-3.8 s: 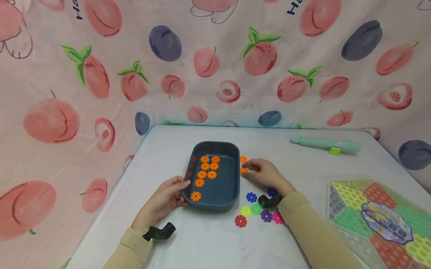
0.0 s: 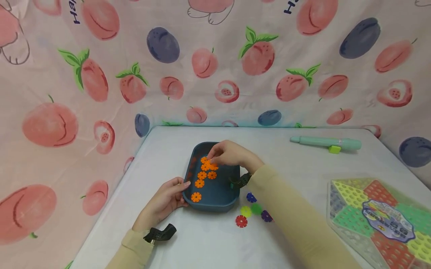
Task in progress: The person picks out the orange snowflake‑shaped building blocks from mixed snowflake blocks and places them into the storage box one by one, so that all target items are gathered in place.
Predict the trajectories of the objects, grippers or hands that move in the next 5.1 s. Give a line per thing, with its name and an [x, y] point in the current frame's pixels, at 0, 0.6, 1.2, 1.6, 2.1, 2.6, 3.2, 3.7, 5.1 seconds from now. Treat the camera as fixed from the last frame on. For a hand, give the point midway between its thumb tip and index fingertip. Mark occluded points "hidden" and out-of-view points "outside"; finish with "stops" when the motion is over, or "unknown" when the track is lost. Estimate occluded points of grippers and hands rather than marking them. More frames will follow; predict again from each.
orange snowflake block: [209, 164] [210, 182] stops
right hand: [211, 161] [210, 178] [207, 180] [207, 179] [206, 172] [226, 157] [247, 157] [244, 161] [243, 163]

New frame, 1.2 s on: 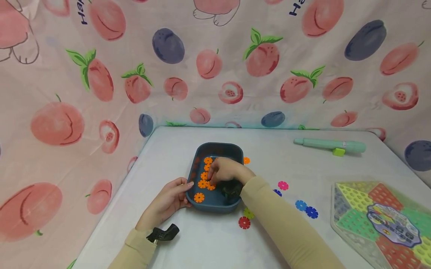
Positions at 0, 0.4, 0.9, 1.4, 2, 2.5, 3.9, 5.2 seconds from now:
right hand: [210, 181] [211, 180] [209, 172] [230, 157] [250, 158] [248, 162] [246, 164] [247, 166]

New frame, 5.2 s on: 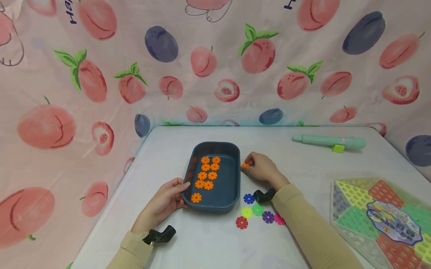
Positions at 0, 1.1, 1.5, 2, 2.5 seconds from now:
orange snowflake block: [245, 165] [241, 158] [205, 172] [209, 196] [207, 195]
right hand: [245, 165] [237, 154] [206, 172] [206, 193] [205, 191]

